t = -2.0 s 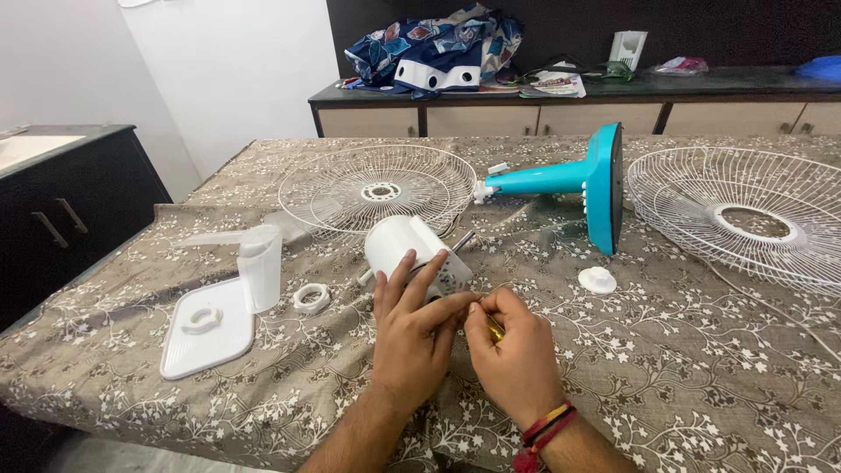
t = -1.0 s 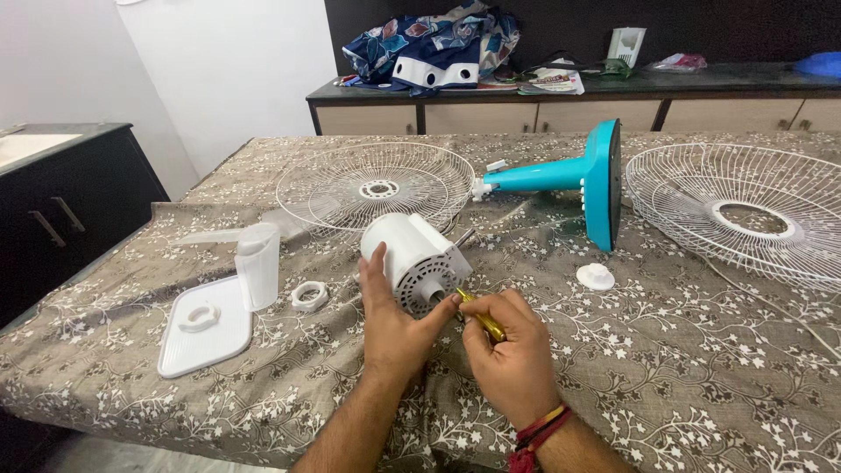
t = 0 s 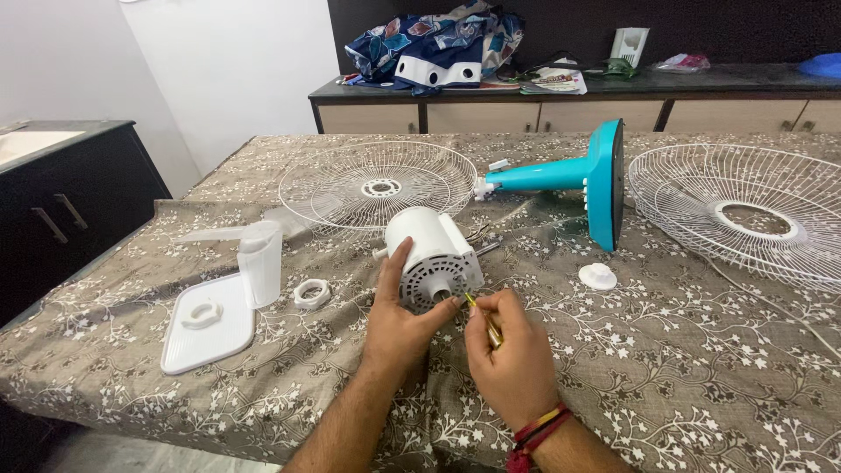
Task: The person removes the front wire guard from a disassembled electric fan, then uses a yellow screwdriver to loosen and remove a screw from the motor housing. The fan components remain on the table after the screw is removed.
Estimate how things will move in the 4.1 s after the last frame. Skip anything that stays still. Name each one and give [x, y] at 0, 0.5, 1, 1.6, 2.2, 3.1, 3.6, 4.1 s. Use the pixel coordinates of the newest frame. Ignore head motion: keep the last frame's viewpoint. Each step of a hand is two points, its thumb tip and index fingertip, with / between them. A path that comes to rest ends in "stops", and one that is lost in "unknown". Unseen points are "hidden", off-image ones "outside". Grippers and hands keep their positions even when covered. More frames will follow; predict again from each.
left hand: [459, 307]/[409, 239] [457, 308]/[409, 239] [458, 308]/[407, 239] [412, 288]/[398, 273] [467, 311]/[460, 333] [457, 308]/[463, 331] [465, 313]/[456, 337] [469, 315]/[458, 340]

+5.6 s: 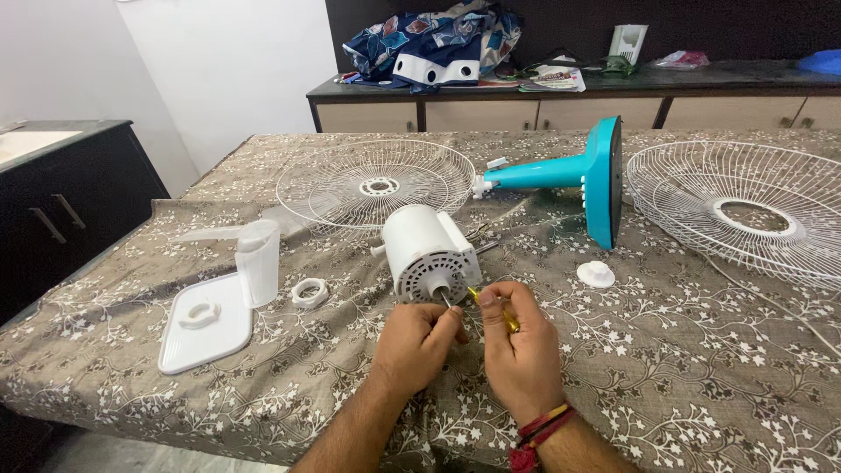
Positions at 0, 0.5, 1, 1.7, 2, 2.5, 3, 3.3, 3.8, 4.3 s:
yellow screwdriver: [501, 313] [482, 302] [484, 298] [494, 308] [504, 313] [505, 314] [511, 307] [494, 298] [478, 302] [482, 312]
left hand: [456, 311]/[458, 336] [466, 310]/[456, 340] [466, 307]/[457, 336] [468, 308]/[451, 331] [449, 299]/[438, 314] [473, 324]/[452, 326] [474, 321]/[454, 323] [471, 321]/[463, 305] [456, 307]/[436, 323] [445, 308]/[446, 333]
right hand: [486, 298]/[486, 300] [493, 302]/[493, 305] [491, 301]/[494, 304] [490, 305]/[494, 306] [490, 302]/[487, 303] [488, 308]/[491, 306] [499, 296]/[500, 300] [505, 291]/[501, 295] [487, 300]/[487, 303] [483, 309]/[482, 305]

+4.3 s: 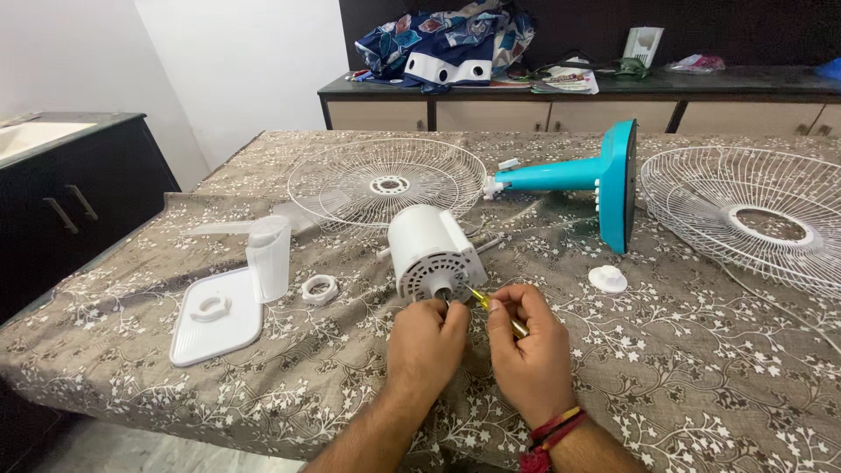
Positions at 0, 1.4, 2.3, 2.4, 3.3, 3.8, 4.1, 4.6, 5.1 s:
white fan motor housing: [431, 255] [432, 263] [436, 259] [439, 263] [439, 259] [442, 259] [442, 259] [444, 260] [450, 260]
yellow screwdriver: [494, 310] [537, 270] hidden hidden hidden hidden hidden hidden hidden
left hand: [456, 304]/[456, 330] [429, 313]/[410, 247] [435, 313]/[412, 250] [444, 316]/[410, 255] [433, 292]/[433, 252] [433, 290]/[434, 253] [433, 291]/[434, 254] [433, 290]/[435, 253] [451, 304]/[452, 260]
right hand: [495, 306]/[493, 302] [553, 286]/[543, 272] [478, 295]/[475, 283] [486, 287]/[480, 274] [462, 298]/[477, 291] [465, 285]/[478, 285] [465, 286]/[485, 280] [480, 299]/[483, 287] [485, 302]/[478, 297]

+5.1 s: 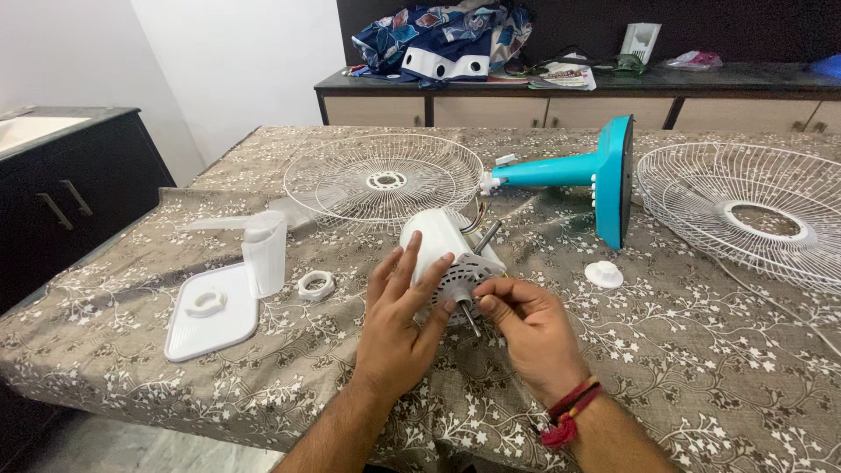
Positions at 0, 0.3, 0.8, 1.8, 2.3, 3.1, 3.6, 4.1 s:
small metal screw: [477, 300] [463, 313] [459, 307] hidden hidden hidden hidden hidden
left hand: [448, 303]/[449, 259] [461, 322]/[459, 300] [458, 317]/[450, 308] [315, 283]/[312, 282] [318, 279]/[309, 271] [436, 284]/[422, 271] [429, 285]/[418, 283] [429, 290]/[390, 237]
right hand: [482, 301]/[475, 297] [469, 310]/[462, 314] [466, 309]/[461, 317] [466, 317]/[472, 325] [466, 318]/[475, 323] [482, 310]/[480, 301] [482, 298]/[474, 303] [476, 297]/[471, 289]

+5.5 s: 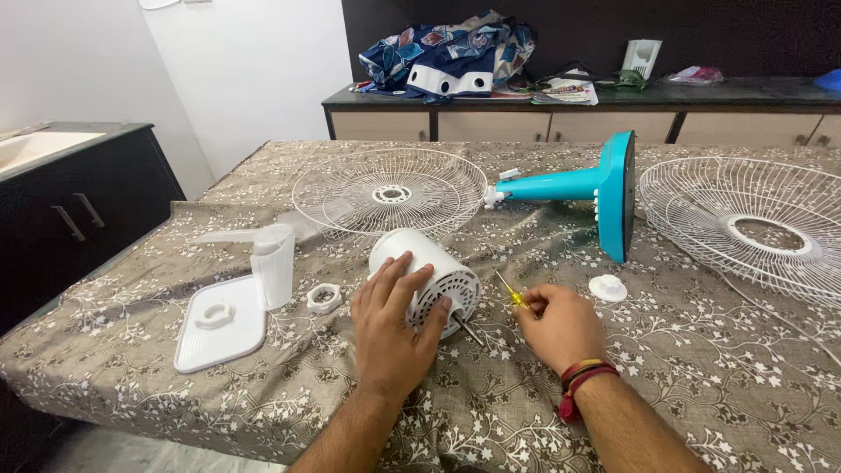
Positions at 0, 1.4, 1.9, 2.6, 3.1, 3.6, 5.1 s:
yellow screwdriver: [516, 298] [496, 316] [492, 323] [488, 325] [487, 322] [489, 321] [556, 275]
right hand: [520, 312]/[526, 304] [503, 323]/[495, 316] [485, 325]/[483, 309] [478, 319]/[489, 319] [477, 318]/[478, 315] [477, 320]/[487, 313] [536, 278]/[545, 278]

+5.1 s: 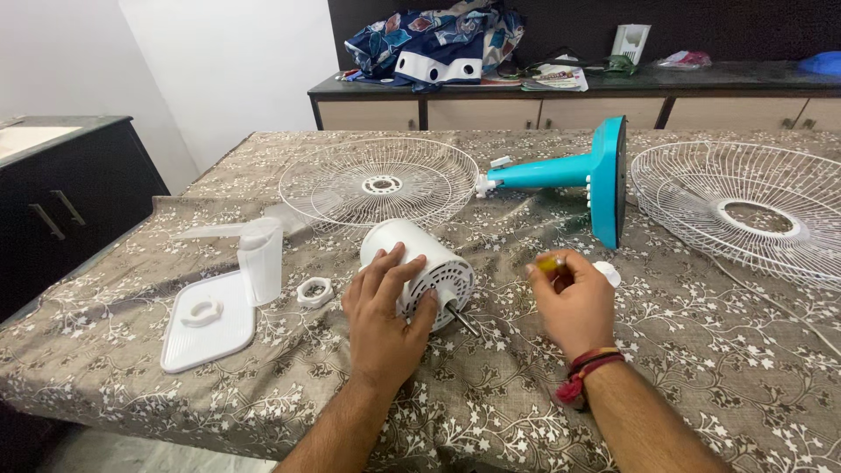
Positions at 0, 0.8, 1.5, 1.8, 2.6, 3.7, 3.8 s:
yellow screwdriver: [549, 265] [466, 262] [435, 236] [472, 228] hidden [536, 290] [536, 290]
right hand: [530, 269]/[538, 269] [461, 271]/[456, 252] [440, 252]/[433, 234] [468, 236]/[462, 222] [463, 285]/[465, 283] [439, 298]/[435, 290] [437, 299]/[435, 291]

